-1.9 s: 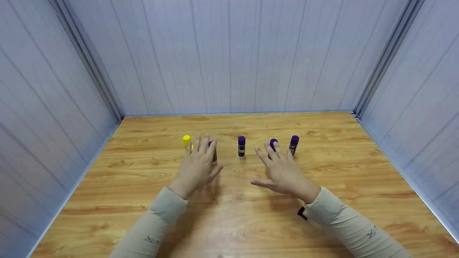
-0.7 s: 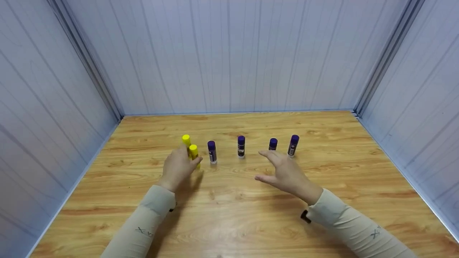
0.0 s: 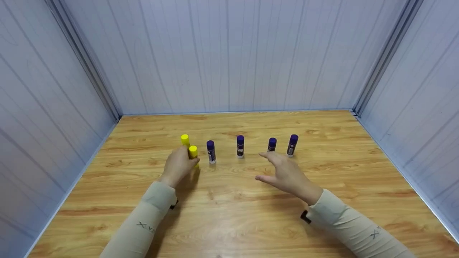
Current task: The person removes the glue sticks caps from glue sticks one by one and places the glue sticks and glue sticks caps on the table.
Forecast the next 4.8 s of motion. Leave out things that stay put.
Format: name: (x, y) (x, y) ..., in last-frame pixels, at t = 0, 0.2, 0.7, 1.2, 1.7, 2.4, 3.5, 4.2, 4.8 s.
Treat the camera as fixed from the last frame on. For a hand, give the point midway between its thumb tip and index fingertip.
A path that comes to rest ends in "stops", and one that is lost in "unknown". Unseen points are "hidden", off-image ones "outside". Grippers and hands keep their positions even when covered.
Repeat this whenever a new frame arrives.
yellow glue stick: (194, 158) (194, 158) (199, 153) (216, 155) (232, 159) (240, 164) hidden (236, 165) (228, 160)
yellow glue stick cap: (193, 150) (193, 150) (203, 147) (226, 149) (243, 155) (251, 163) (253, 166) (262, 164) (265, 165)
left hand: (193, 155) (192, 154) (200, 153) (217, 155) (233, 159) (241, 162) (239, 159) (231, 162) (220, 162)
right hand: (255, 164) (255, 160) (255, 152) (255, 148) (250, 151) (246, 164) (248, 166) (255, 164) (260, 165)

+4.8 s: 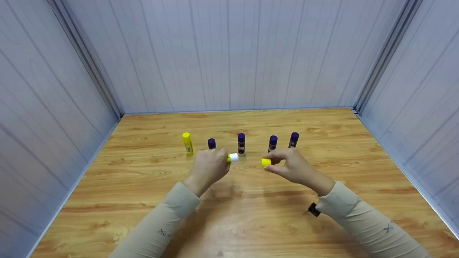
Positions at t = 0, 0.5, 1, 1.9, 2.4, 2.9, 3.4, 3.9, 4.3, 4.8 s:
yellow glue stick: (229, 158) (226, 156) (225, 154) (225, 147) (227, 145) (234, 153) (237, 176) (237, 195) stops
yellow glue stick cap: (266, 163) (265, 170) (266, 181) (264, 203) stops
left hand: (221, 159) (222, 159) (226, 156) (231, 148) (230, 145) (237, 152) (240, 173) (236, 194) (233, 196) (228, 189)
right hand: (260, 163) (261, 168) (263, 180) (263, 201) (262, 205) stops

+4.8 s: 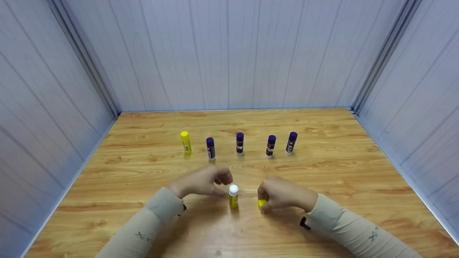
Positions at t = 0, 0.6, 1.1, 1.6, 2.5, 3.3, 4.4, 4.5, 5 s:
yellow glue stick: (186, 144) (186, 144) (186, 144) (186, 144) (186, 144) (178, 135) (203, 127) (205, 126) (218, 130)
yellow glue stick cap: (184, 135) (184, 135) (184, 135) (184, 135) (185, 135) (178, 128) (209, 118) (213, 118) (226, 125)
left hand: (227, 188) (204, 136) (190, 127) (185, 132) (185, 142) (179, 134) (206, 126) (208, 126) (219, 130)
right hand: (260, 207) (260, 207) (260, 206) (260, 206) (260, 206) (260, 206) (255, 194) (255, 188) (257, 167)

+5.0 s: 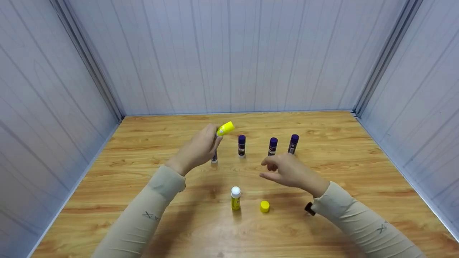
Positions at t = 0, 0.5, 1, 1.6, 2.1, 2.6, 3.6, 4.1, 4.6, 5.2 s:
yellow glue stick: (219, 133) (238, 147) (247, 154) hidden hidden hidden (227, 152) (225, 148) (228, 147) (230, 157)
yellow glue stick cap: (227, 128) (246, 146) (255, 154) (254, 155) (253, 157) (255, 160) (265, 163) (263, 179) (263, 190) (261, 194)
left hand: (221, 133) (235, 149) (244, 155) (242, 154) (240, 155) (244, 159) (228, 156) (232, 151) (229, 150) (232, 155)
right hand: (258, 169) (256, 155) (253, 154) (249, 156) (248, 159) (251, 161) (262, 162) (261, 178) (260, 189) (259, 193)

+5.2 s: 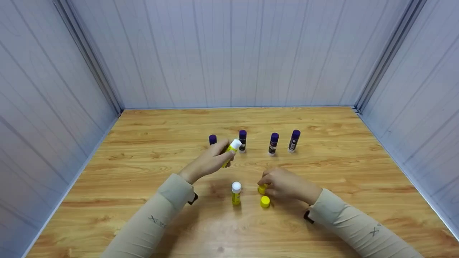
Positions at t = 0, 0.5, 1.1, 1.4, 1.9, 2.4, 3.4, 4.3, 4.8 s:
yellow glue stick: (231, 152) (235, 160) (235, 173) (235, 176) (235, 179) stops
left hand: (233, 151) (238, 159) (235, 173) (234, 176) (234, 179) (230, 170) (214, 135) (215, 148) (215, 145)

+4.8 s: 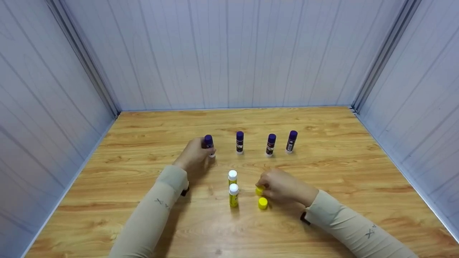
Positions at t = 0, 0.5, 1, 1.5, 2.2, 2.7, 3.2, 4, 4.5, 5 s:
purple glue stick: (210, 148) (206, 139) (208, 137) (212, 139) (223, 147) (233, 150) (242, 151) (245, 153) (245, 154) (222, 142)
purple glue stick cap: (208, 138) (205, 130) (213, 128) (219, 132) (232, 143) (242, 148) (251, 151) (254, 153) (254, 154) (270, 152)
left hand: (212, 147) (210, 137) (212, 138) (218, 141) (224, 150) (228, 151) (235, 150) (238, 153) (238, 154) (216, 146)
right hand: (258, 190) (261, 192) (258, 191) (257, 189) (257, 187) (255, 167) (249, 153) (249, 154) (249, 155) (265, 152)

